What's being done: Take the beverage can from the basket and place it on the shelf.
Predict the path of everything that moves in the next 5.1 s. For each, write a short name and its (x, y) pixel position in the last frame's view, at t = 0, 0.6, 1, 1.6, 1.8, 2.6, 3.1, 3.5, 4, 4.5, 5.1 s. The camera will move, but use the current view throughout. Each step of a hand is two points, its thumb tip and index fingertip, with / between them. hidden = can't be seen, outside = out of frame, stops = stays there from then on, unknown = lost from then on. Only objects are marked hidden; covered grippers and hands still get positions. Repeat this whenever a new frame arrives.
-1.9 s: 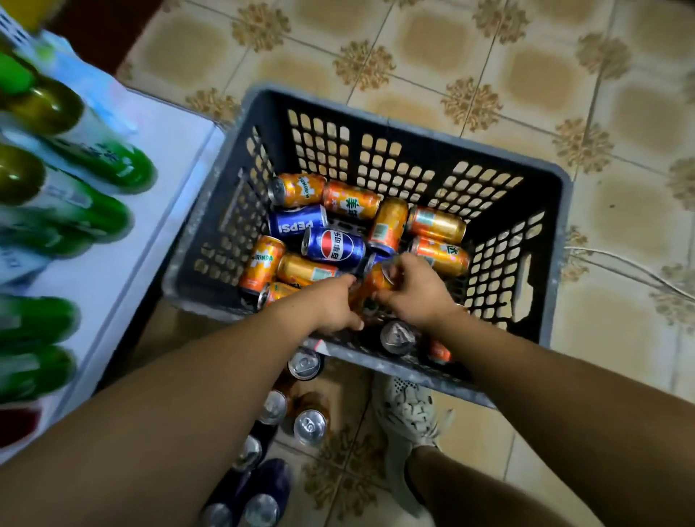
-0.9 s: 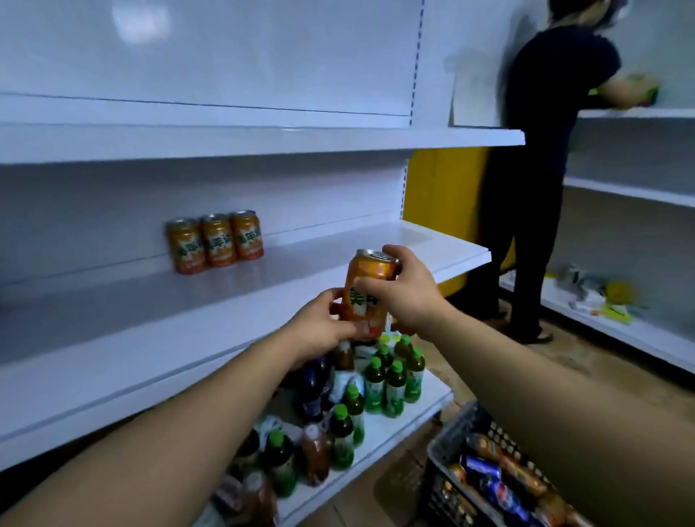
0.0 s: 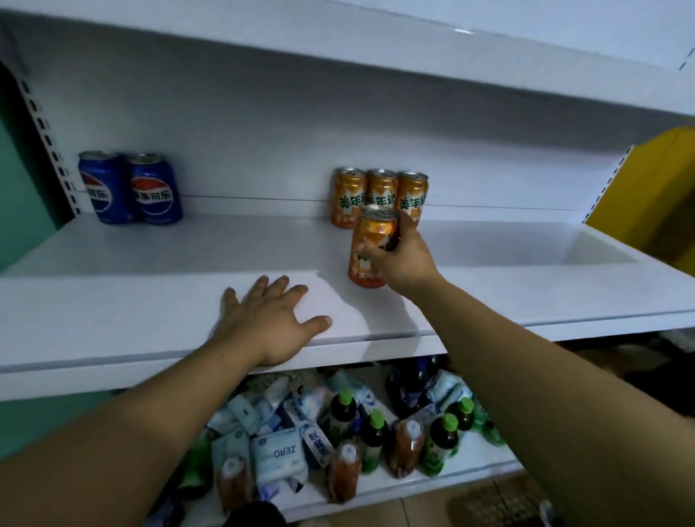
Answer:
orange Mirinda can: (372, 248) (357, 218) (356, 212) (393, 217) (405, 215) (421, 212) stops
left hand: (328, 313)/(305, 278) (328, 313)/(305, 276) (327, 313)/(305, 276) (328, 312)/(306, 277) (328, 312)/(305, 276) (329, 311)/(305, 277) (327, 313)/(305, 278) (354, 319)/(327, 283) outside outside outside
right hand: (360, 242)/(384, 212) (346, 219)/(369, 196) (346, 214)/(366, 191) (388, 217)/(404, 200) (402, 217)/(416, 203) (424, 214)/(434, 205) (425, 217)/(435, 210) (479, 252)/(502, 234) outside outside outside

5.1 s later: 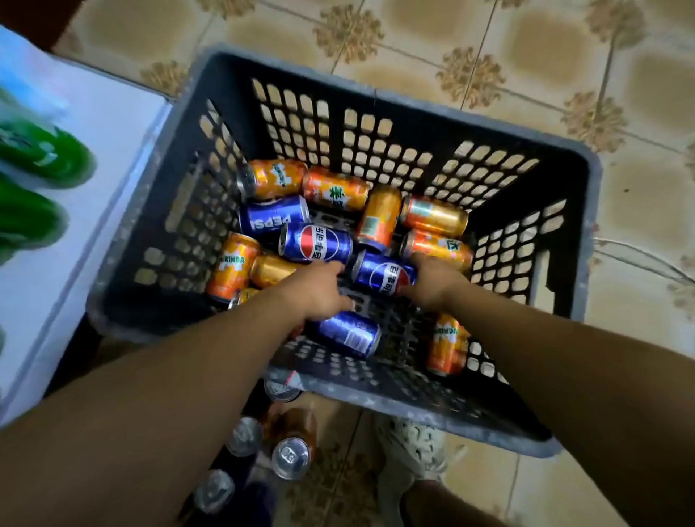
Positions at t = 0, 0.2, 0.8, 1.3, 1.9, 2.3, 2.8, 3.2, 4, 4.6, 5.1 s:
blue Pepsi can: (383, 274) (378, 275) (215, 183) hidden hidden hidden hidden hidden hidden hidden hidden
left hand: (355, 302)/(340, 261) (350, 301)/(338, 261) (210, 339)/(212, 166) unknown
right hand: (395, 288)/(409, 252) (391, 301)/(408, 260) (193, 178)/outside unknown

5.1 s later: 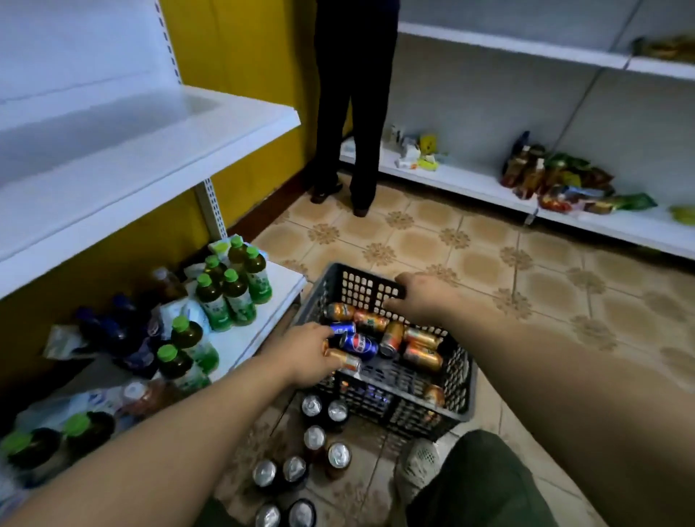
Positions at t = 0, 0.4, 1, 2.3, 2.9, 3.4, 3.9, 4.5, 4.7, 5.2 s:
blue Pepsi can: hidden (375, 365) (364, 388) outside hidden hidden hidden hidden hidden hidden
left hand: (345, 358)/(332, 326) (362, 355)/(353, 344) (354, 381)/(353, 366) outside unknown
right hand: (382, 300)/(397, 280) (387, 346)/(397, 342) (369, 400)/(375, 385) outside outside outside outside outside outside outside

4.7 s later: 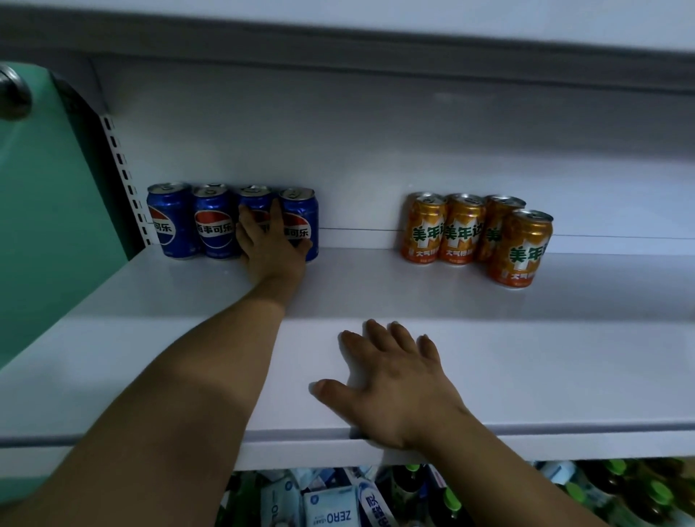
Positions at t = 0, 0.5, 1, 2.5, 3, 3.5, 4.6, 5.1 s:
orange Mirinda can: outside outside outside outside outside outside (583, 382) (518, 302)
left hand: (308, 241)/(271, 198) (308, 251)/(266, 209) (573, 412)/(532, 306) outside outside outside (460, 429)/(424, 368) (445, 395)/(416, 334)
right hand: (318, 380)/(340, 334) (318, 380)/(344, 346) (611, 488)/(628, 419) outside outside outside (573, 370)/(604, 318) (511, 300)/(539, 246)

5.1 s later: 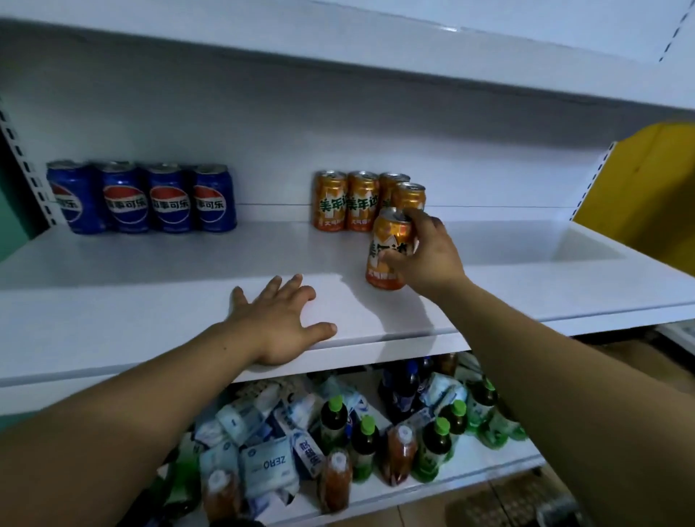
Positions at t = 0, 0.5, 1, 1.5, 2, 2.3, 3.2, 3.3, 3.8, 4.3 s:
orange Mirinda can: (389, 249) (382, 222) (377, 215) stops
left hand: (333, 322)/(316, 283) (333, 318)/(318, 279) (333, 318)/(318, 280) (333, 317)/(318, 279) (367, 329)/(349, 286) (578, 448)/(558, 366) outside outside outside outside
right hand: (383, 248)/(403, 206) (381, 225)/(399, 182) (376, 217)/(395, 178) (374, 217)/(396, 175) (462, 268)/(492, 227) (643, 363)/(684, 316) outside outside outside outside

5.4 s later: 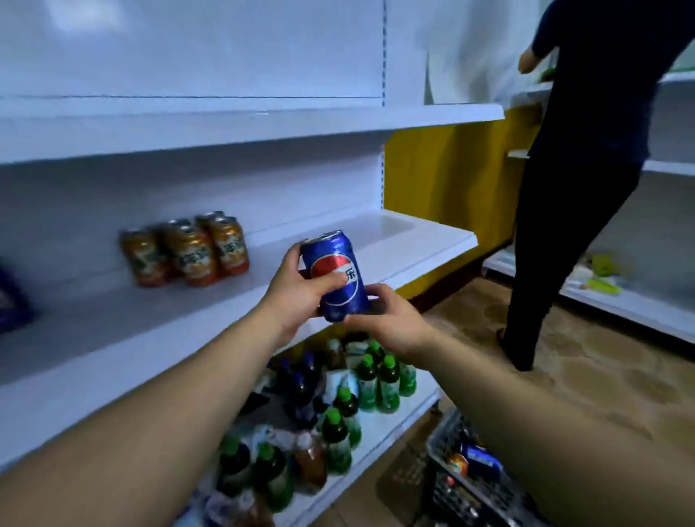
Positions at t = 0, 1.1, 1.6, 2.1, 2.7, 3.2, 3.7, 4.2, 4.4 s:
blue Pepsi can: (333, 276) outside outside outside outside outside hidden hidden hidden
left hand: (346, 278)/(324, 246) outside outside outside outside outside (297, 345)/(281, 294) (496, 441)/(484, 392) (516, 472)/(500, 428)
right hand: (342, 322)/(355, 295) (31, 413)/(67, 365) (29, 412)/(62, 369) (30, 411)/(62, 365) (29, 410)/(60, 364) (38, 421)/(84, 376) (343, 357)/(371, 318) (571, 421)/(592, 396) (579, 447)/(604, 432)

